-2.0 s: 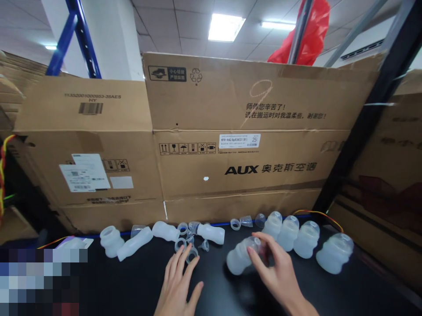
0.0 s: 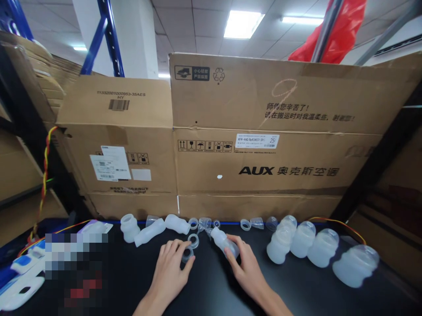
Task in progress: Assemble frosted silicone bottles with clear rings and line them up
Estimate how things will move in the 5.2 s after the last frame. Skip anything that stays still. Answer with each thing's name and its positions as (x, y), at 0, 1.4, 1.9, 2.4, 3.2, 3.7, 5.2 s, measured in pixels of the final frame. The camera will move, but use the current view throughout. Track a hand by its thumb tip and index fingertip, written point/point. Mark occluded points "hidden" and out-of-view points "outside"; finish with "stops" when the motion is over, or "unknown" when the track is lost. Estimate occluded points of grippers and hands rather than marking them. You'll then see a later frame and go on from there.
frosted silicone bottle: (224, 242) (228, 240) (228, 240) (228, 240) (212, 256) (212, 259) (207, 263)
clear screw ring: (187, 256) hidden (217, 271) (216, 269) (195, 252) (195, 260) (196, 254)
clear silicone nipple: hidden hidden (212, 261) (211, 261) (187, 251) hidden (193, 250)

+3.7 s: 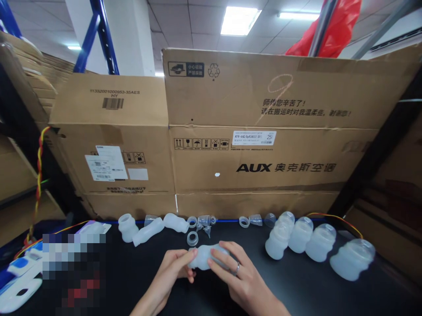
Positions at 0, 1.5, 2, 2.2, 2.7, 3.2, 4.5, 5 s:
frosted silicone bottle: (210, 257) (205, 262) (200, 259) (198, 258) (194, 255) (195, 259) (210, 283) (253, 240)
clear screw ring: (193, 258) (194, 252) (198, 249) (199, 248) (203, 246) (204, 249) hidden hidden
clear screw ring: (244, 221) (244, 221) (232, 224) (220, 241) stops
clear bottle cap: (256, 219) (256, 219) (256, 219) (255, 220) (222, 224) (229, 237) (230, 265) (255, 229)
clear silicone nipple: hidden (191, 249) (199, 245) (201, 244) (207, 241) (209, 245) hidden hidden
left hand: (199, 251)/(200, 264) (199, 259)/(199, 248) unknown
right hand: (229, 269)/(209, 261) (217, 262)/(211, 245) (234, 237)/(234, 222) (237, 232)/(239, 217) (233, 235)/(229, 218) (226, 245)/(223, 230) (216, 256)/(224, 264) (249, 229)/(253, 221)

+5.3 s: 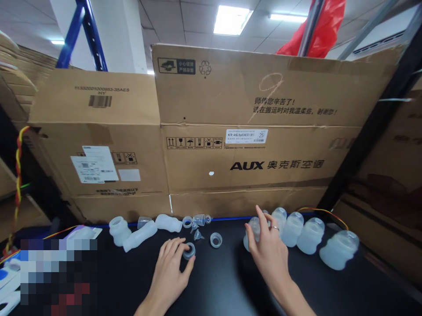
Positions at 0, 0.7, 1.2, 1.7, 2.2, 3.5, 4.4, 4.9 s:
clear screw ring: (189, 251) (187, 253) (190, 251) (192, 255) (186, 252) (190, 265) (188, 251) (188, 251)
clear screw ring: (216, 240) (216, 240) (215, 241) (205, 263) (210, 261) (206, 256) stops
left hand: (191, 257)/(189, 254) (188, 257)/(188, 245) (188, 257)/(195, 245) (194, 261)/(197, 249) (188, 260)/(191, 240) (196, 269)/(199, 258) (192, 264)/(189, 240) (191, 262)/(190, 242)
right hand: (251, 225)/(257, 209) (255, 227)/(258, 212) (222, 255)/(217, 236) (212, 276)/(207, 272) (213, 276)/(208, 250) (209, 265)/(206, 249) (220, 264)/(207, 257) (213, 272)/(206, 248)

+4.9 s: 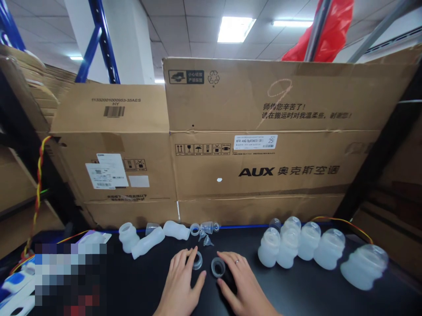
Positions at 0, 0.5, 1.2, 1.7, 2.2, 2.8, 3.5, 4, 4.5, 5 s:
frosted silicone bottle: (176, 231) (176, 231) (176, 231) (176, 231) (176, 231) (184, 225) (208, 282) (204, 245) stops
clear screw ring: (196, 260) (199, 261) (196, 261) (196, 261) (196, 261) (196, 261) (196, 261) (195, 263) (203, 274) (203, 277)
clear screw ring: (218, 267) (218, 267) (230, 272) (234, 269) (230, 260) stops
clear bottle cap: (207, 227) (207, 227) (209, 227) (195, 231) (183, 255) (162, 246) stops
clear silicone nipple: (207, 241) (207, 241) (207, 241) (207, 241) (207, 241) (228, 242) (230, 250) (227, 265) (225, 266) (211, 276)
left hand: (200, 271)/(198, 249) (200, 267)/(201, 253) (207, 232)/(209, 223) (195, 233)/(195, 228) (185, 255)/(185, 248) (187, 229)/(190, 218) (196, 272)/(203, 257) (185, 266)/(196, 263) (201, 283)/(203, 262) (204, 288)/(207, 271)
right hand: (223, 283)/(216, 257) (224, 282)/(215, 260) (226, 283)/(217, 257) (226, 279)/(221, 253) (220, 266)/(214, 244) (228, 244)/(228, 250) (232, 261)/(229, 260) (231, 277)/(226, 272) (229, 277)/(224, 274) (212, 291)/(207, 288)

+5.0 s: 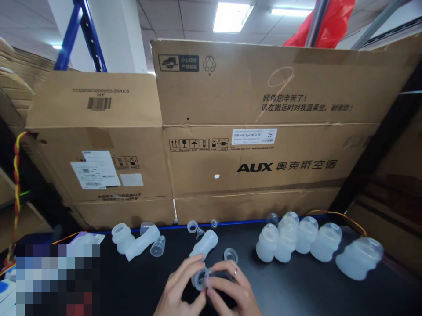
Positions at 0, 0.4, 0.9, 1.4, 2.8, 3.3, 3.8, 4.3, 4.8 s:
frosted silicone bottle: (204, 247) (204, 247) (204, 247) (204, 247) (204, 247) (204, 247) (204, 247) (187, 266) (199, 289)
clear screw ring: (200, 278) (205, 290) (204, 283) (200, 273) (214, 286) (219, 282) (216, 306) (223, 266) (214, 284)
clear silicone nipple: (208, 278) (211, 288) (213, 283) (217, 273) (208, 289) (212, 285) (212, 289) (227, 274) (222, 279)
left hand: (201, 290)/(204, 272) (211, 303)/(209, 274) (209, 294)/(207, 268) (200, 294)/(200, 257) (217, 297)/(217, 272) (206, 290)/(211, 288) (198, 265)/(191, 243) (191, 268)/(189, 258) (210, 297)/(209, 272)
right hand: (210, 292)/(205, 289) outside/(207, 293) (218, 292)/(210, 287) (222, 274)/(212, 275) (217, 291)/(213, 287) (214, 303)/(213, 276) (216, 315)/(214, 299) (227, 266)/(219, 253) (220, 296)/(215, 270)

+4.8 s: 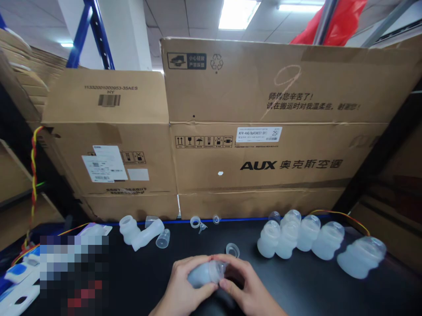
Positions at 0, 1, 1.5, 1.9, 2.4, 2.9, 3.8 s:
frosted silicone bottle: (202, 275) (213, 284) (206, 266) (199, 262) (206, 275) (206, 284) (202, 307)
clear screw ring: (216, 271) (215, 261) (214, 256) (208, 253) (218, 269) (221, 281) (213, 292)
clear screw ring: (232, 251) (232, 251) (232, 251) (232, 254) (226, 265) (228, 280) hidden
clear silicone nipple: (224, 267) (222, 256) (221, 250) (215, 247) (224, 267) hidden hidden
left hand: (212, 283)/(212, 260) (214, 293)/(220, 266) (212, 269)/(210, 247) (206, 265)/(207, 247) (210, 283)/(215, 261) (211, 294)/(206, 268) (214, 294)/(224, 293)
right hand: (222, 281)/(217, 258) (217, 267)/(229, 288) (226, 257)/(224, 257) (233, 264)/(227, 235) (230, 279)/(222, 242) (223, 306)/(216, 272) (223, 313)/(218, 292)

